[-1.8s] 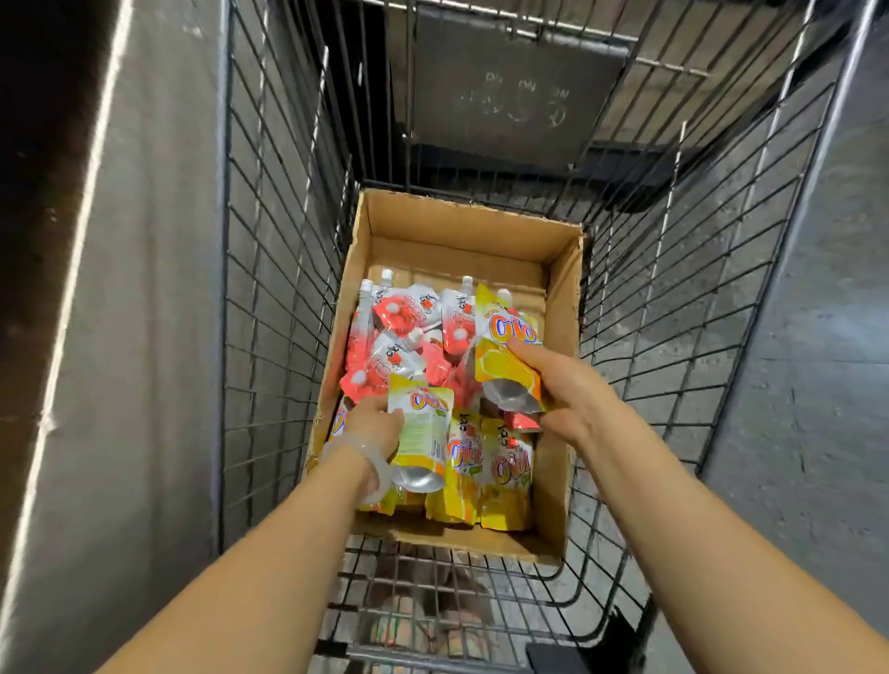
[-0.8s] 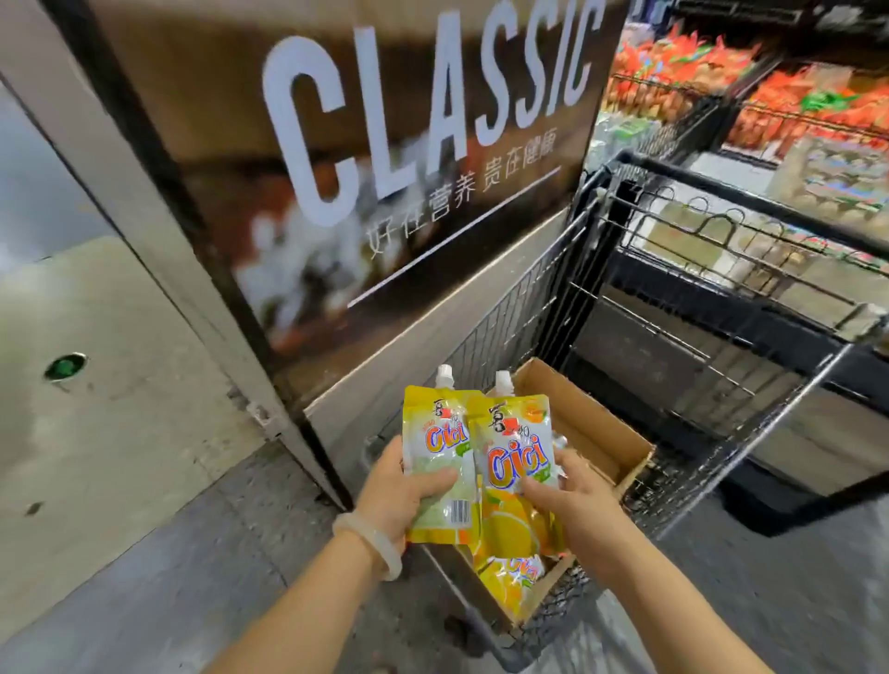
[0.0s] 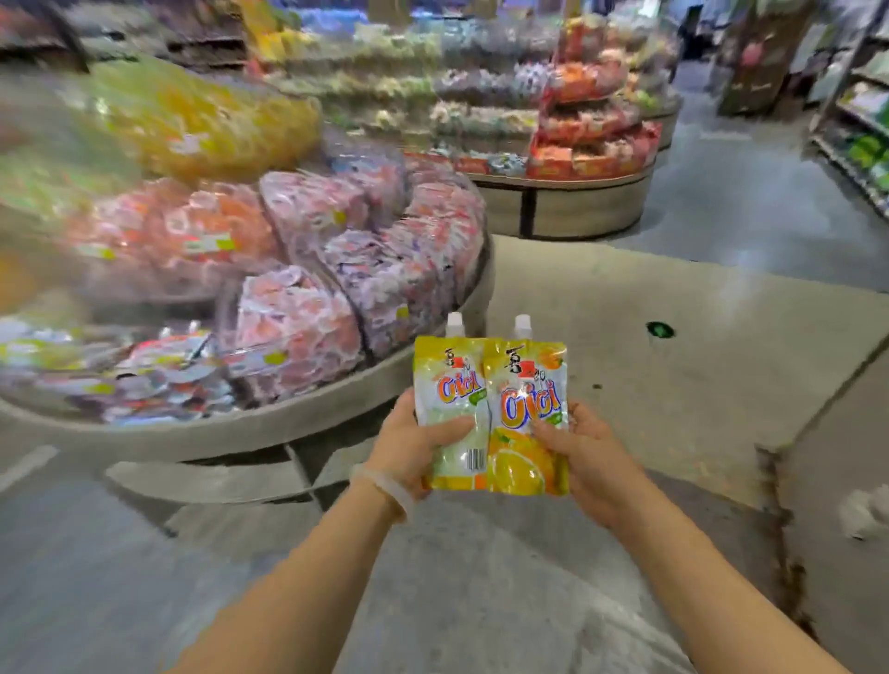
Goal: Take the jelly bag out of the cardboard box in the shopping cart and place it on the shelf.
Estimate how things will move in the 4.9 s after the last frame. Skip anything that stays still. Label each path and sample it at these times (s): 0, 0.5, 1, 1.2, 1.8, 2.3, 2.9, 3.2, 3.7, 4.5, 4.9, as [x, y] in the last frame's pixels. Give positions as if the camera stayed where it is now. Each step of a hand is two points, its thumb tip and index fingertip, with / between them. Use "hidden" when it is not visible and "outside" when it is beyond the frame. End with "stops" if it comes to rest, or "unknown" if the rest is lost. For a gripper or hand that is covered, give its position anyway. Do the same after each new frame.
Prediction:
yellow jelly pouch: [453, 410] [9, 425] outside outside outside outside outside outside [7, 269] [6, 282] [26, 313]
yellow jelly pouch: [528, 414] [48, 387] outside outside outside outside outside outside outside stops
left hand: [472, 432]/[459, 394] [40, 428]/[25, 404] outside outside outside outside outside outside/[8, 262] [3, 270]/[19, 265] outside/[40, 278] [17, 278]/[28, 295]
right hand: [524, 425]/[528, 404] [101, 399]/[96, 380] outside outside outside outside outside [18, 271]/[28, 268] outside [16, 273]/[14, 284] [25, 309]/[25, 308]

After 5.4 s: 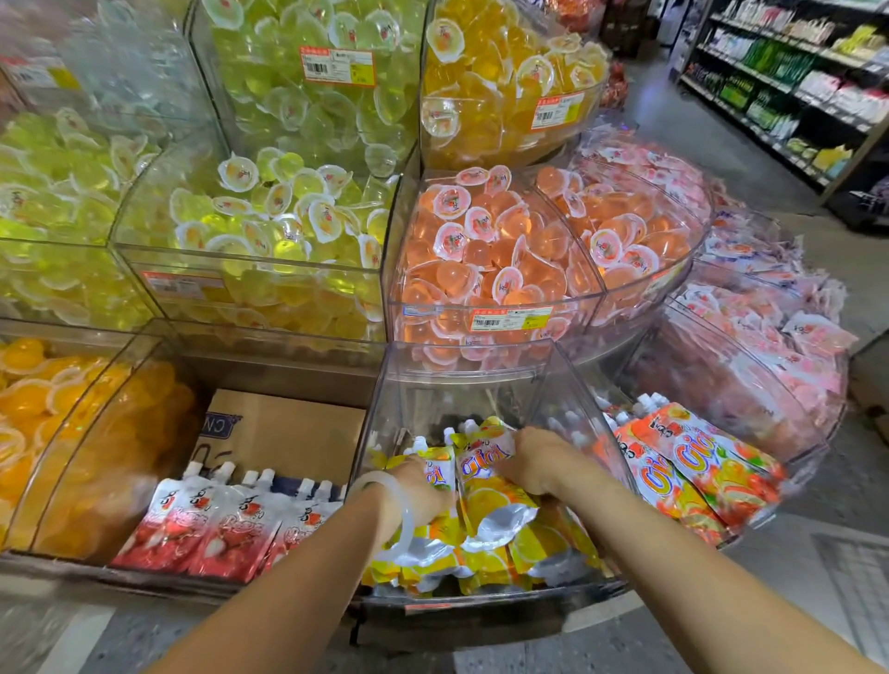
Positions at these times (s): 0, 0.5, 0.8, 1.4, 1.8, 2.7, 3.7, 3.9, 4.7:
yellow jelly pouch: [492, 482] [492, 483] [498, 491] [508, 497] [508, 426] [508, 406] [525, 408] stops
yellow jelly pouch: [428, 503] [431, 500] [431, 506] [432, 494] [436, 410] [436, 414] [435, 417] [447, 413] [438, 421]
yellow jelly pouch: hidden hidden hidden hidden hidden [474, 502] [475, 519] [458, 536] [489, 419]
left hand: [453, 495]/[420, 459] [449, 478]/[416, 475] [455, 497]/[419, 486] [447, 508]/[421, 476] [463, 444]/[427, 393] [419, 421]/[406, 418] [429, 404]/[400, 424] [448, 423]/[392, 399] [423, 428]/[399, 411]
right hand: [491, 455]/[507, 450] [479, 465]/[515, 443] [489, 486]/[520, 453] [510, 496]/[517, 460] [520, 443]/[536, 397] [531, 410]/[534, 391] [458, 515]/[478, 479] [442, 561]/[455, 528] [513, 432]/[508, 429]

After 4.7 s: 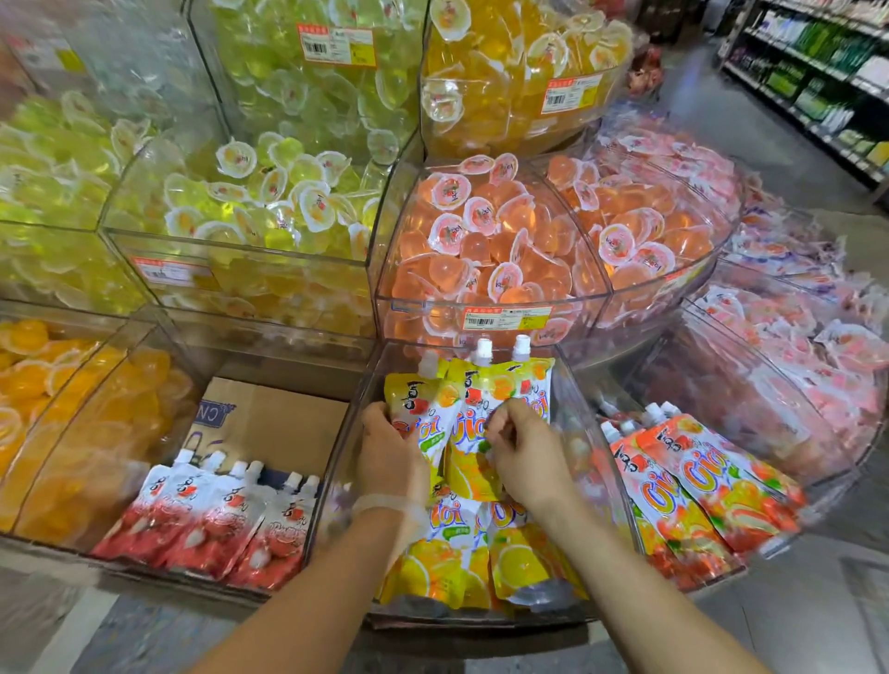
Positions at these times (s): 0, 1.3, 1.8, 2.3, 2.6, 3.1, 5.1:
left hand: [409, 429]/[386, 410] [687, 538]/[708, 446] outside outside outside outside outside
right hand: [504, 439]/[497, 436] [711, 548]/[724, 498] outside outside outside outside outside

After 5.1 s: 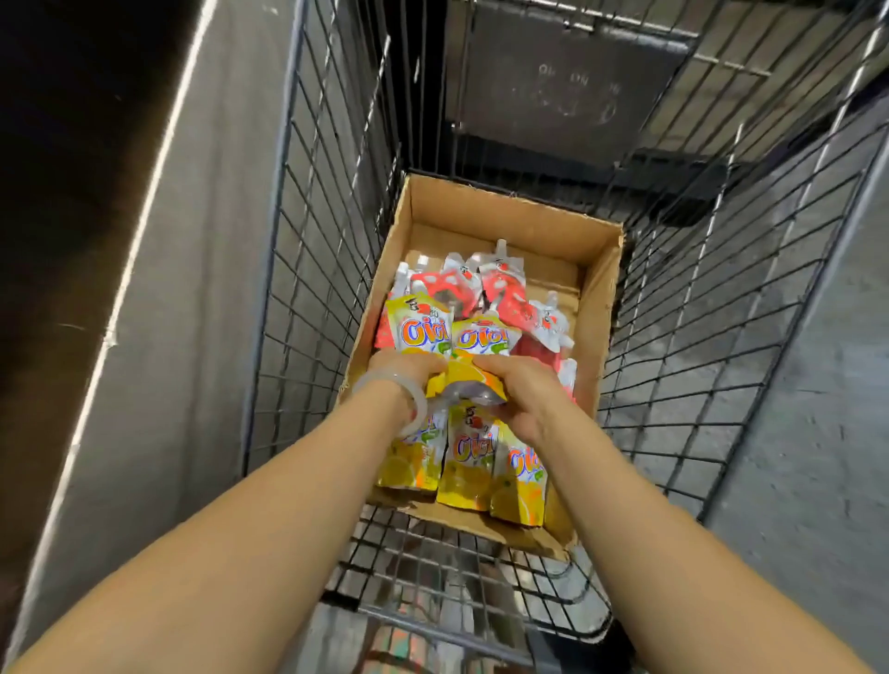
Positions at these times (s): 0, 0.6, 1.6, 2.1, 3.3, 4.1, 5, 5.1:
yellow jelly pouch: [421, 341] [395, 587] hidden hidden hidden hidden hidden hidden
yellow jelly pouch: [476, 357] [504, 500] hidden hidden hidden hidden hidden hidden
left hand: [447, 364]/[432, 370] [458, 592]/[427, 522] unknown
right hand: [466, 366]/[466, 366] [495, 546]/[479, 477] unknown

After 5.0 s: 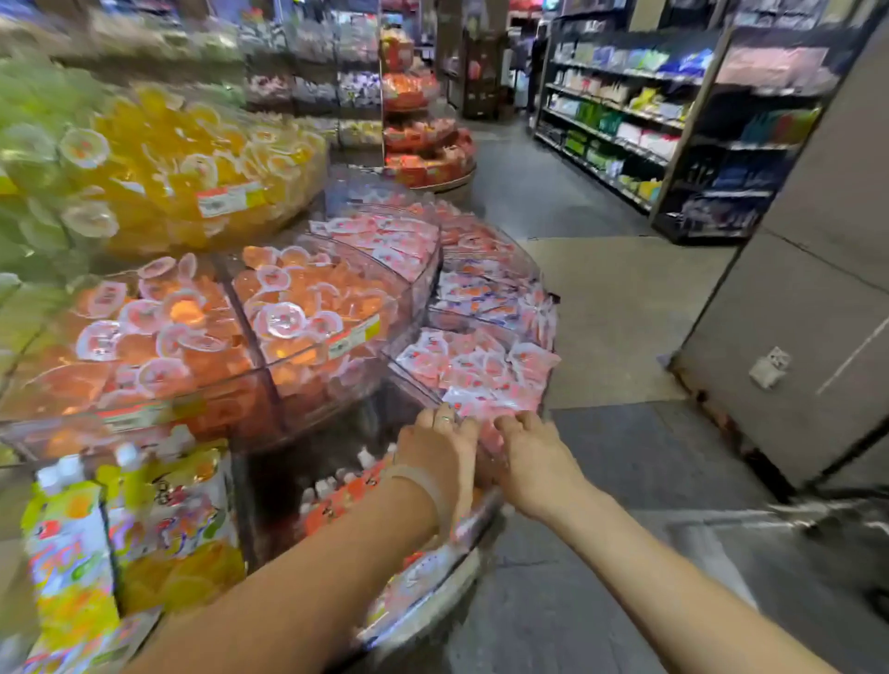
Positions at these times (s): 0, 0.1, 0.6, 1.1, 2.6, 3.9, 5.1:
yellow jelly pouch: hidden hidden hidden hidden outside outside [886, 340]
left hand: [471, 471]/[467, 412] [540, 482]/[535, 425] [878, 504]/[886, 464] outside outside outside [886, 350]/[836, 331]
right hand: [496, 457]/[497, 423] [575, 462]/[573, 428] outside outside outside outside [879, 330]/[867, 323]

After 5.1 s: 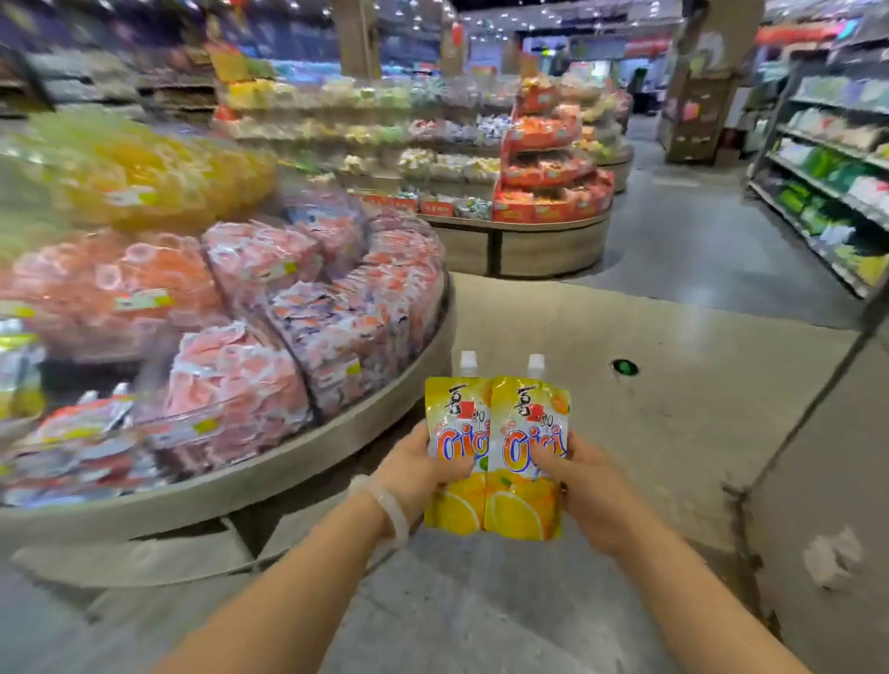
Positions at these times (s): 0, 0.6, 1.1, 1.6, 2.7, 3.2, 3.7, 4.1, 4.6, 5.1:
yellow jelly pouch: [458, 452] outside outside outside outside outside hidden hidden hidden hidden
yellow jelly pouch: [528, 456] outside outside outside outside outside hidden hidden hidden hidden
left hand: [481, 471]/[470, 430] outside outside outside outside outside [61, 489]/[129, 424] [210, 666]/[305, 607] outside outside
right hand: [525, 452]/[518, 436] outside outside outside outside outside [81, 495]/[139, 452] outside outside outside

